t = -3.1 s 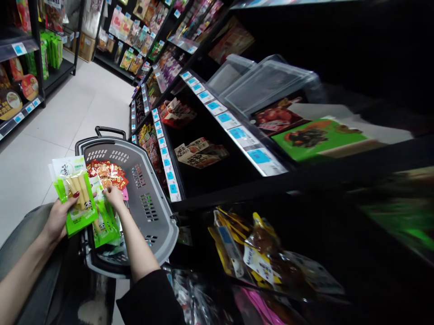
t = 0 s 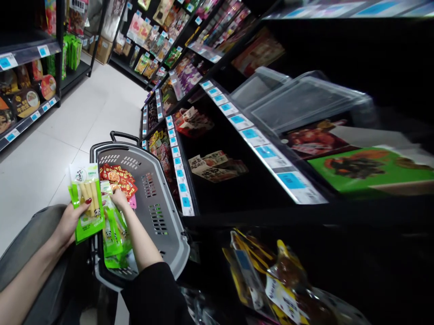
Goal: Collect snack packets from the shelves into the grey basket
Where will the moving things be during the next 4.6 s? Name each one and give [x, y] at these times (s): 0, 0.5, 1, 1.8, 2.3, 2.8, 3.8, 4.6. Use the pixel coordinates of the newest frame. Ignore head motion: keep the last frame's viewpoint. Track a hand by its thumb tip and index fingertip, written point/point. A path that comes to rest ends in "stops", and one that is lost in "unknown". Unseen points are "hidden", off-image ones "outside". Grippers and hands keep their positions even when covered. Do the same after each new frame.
stack of green snack packets: [87, 202] [86, 200] [86, 201] [87, 200] [88, 200] [88, 201] [86, 200] [107, 221]
left hand: [94, 201]/[96, 191] [93, 198]/[95, 188] [95, 199]/[95, 188] [94, 197]/[95, 188] [98, 203]/[97, 190] [98, 204]/[97, 190] [95, 202]/[95, 189] [111, 221]/[116, 212]

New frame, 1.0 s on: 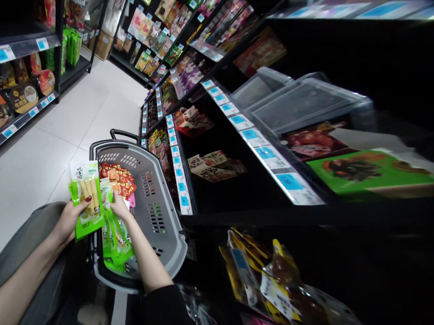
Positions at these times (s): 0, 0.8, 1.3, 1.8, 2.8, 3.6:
stack of green snack packets: [87, 200] [87, 199] [88, 199] [88, 199] [86, 199] [108, 220]
left hand: [95, 198]/[95, 186] [95, 196]/[95, 186] [98, 202]/[98, 188] [98, 203]/[97, 189] [95, 200]/[96, 187] [112, 221]/[116, 211]
right hand: [106, 202]/[106, 191] [110, 213]/[109, 200] [113, 220]/[113, 216] [108, 233]/[108, 225] [114, 214]/[117, 214] [120, 221]/[125, 220]

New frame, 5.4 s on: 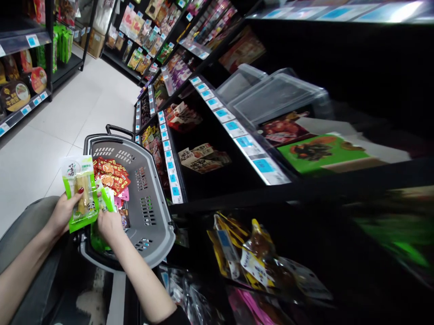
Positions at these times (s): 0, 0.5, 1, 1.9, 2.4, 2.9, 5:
grey shopping basket: [130, 202] [130, 202] [130, 202] [121, 198] [117, 203] [125, 201] hidden
stack of green snack packets: [81, 192] [103, 210] [122, 212] [100, 214] stops
small green snack packet: hidden hidden hidden [187, 235] [185, 241] [184, 246] [184, 242]
left hand: [88, 190]/[90, 184] [108, 208]/[112, 206] [99, 213]/[108, 207] [97, 216]/[100, 207] [94, 217]/[98, 208] [97, 213]/[102, 206] unknown
right hand: [102, 216]/[101, 216] [109, 216]/[115, 209] [129, 210]/[128, 214] [110, 223]/[111, 220] unknown

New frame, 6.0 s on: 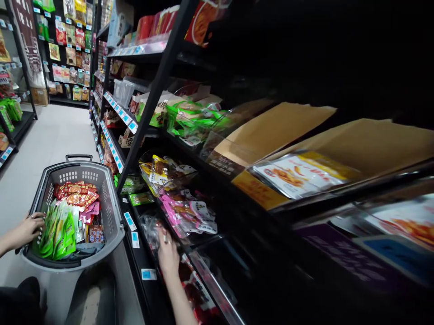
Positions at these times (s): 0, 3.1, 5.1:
silver snack packet: hidden [160, 236] [132, 259]
right hand: [165, 243]/[160, 230] [161, 255]/[163, 250] unknown

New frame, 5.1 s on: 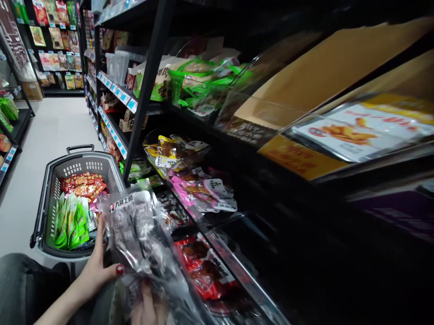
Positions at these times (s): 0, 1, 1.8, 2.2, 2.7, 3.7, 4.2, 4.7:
silver snack packet: [144, 248] [122, 247] [114, 241] [102, 209] [103, 213] stops
silver snack packet: [172, 211] [172, 211] [172, 211] [172, 211] [172, 211] [170, 210] [168, 217] [160, 277]
left hand: [110, 261]/[103, 218] [107, 228]/[104, 219] [102, 219]/[98, 213] [96, 186]/[87, 175] [105, 209]/[100, 202] [109, 225]/[106, 207] [91, 278]/[98, 267] [121, 269]/[138, 274]

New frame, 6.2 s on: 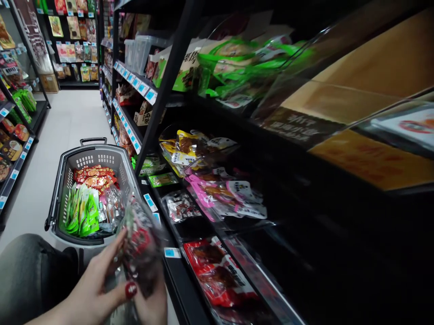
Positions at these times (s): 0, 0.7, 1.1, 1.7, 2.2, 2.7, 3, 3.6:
silver snack packet: [139, 253] [111, 228] [115, 197] [117, 201] [126, 203] stops
red and white meat snack packet: [213, 265] [213, 265] [213, 265] [213, 265] [189, 282] [160, 275] [152, 254] [128, 257]
left hand: [128, 274]/[124, 229] [102, 227]/[101, 215] [121, 199]/[114, 189] [122, 217]/[110, 203] [117, 275]/[123, 263] [134, 272]/[137, 252] [129, 283]/[134, 251] [112, 259]/[99, 227]
right hand: [129, 274]/[145, 246] [148, 257]/[149, 242] [154, 278]/[151, 270] [210, 260]/[215, 262] [196, 286]/[180, 273] [159, 274]/[142, 264] [121, 281]/[148, 247] [212, 254]/[211, 257]

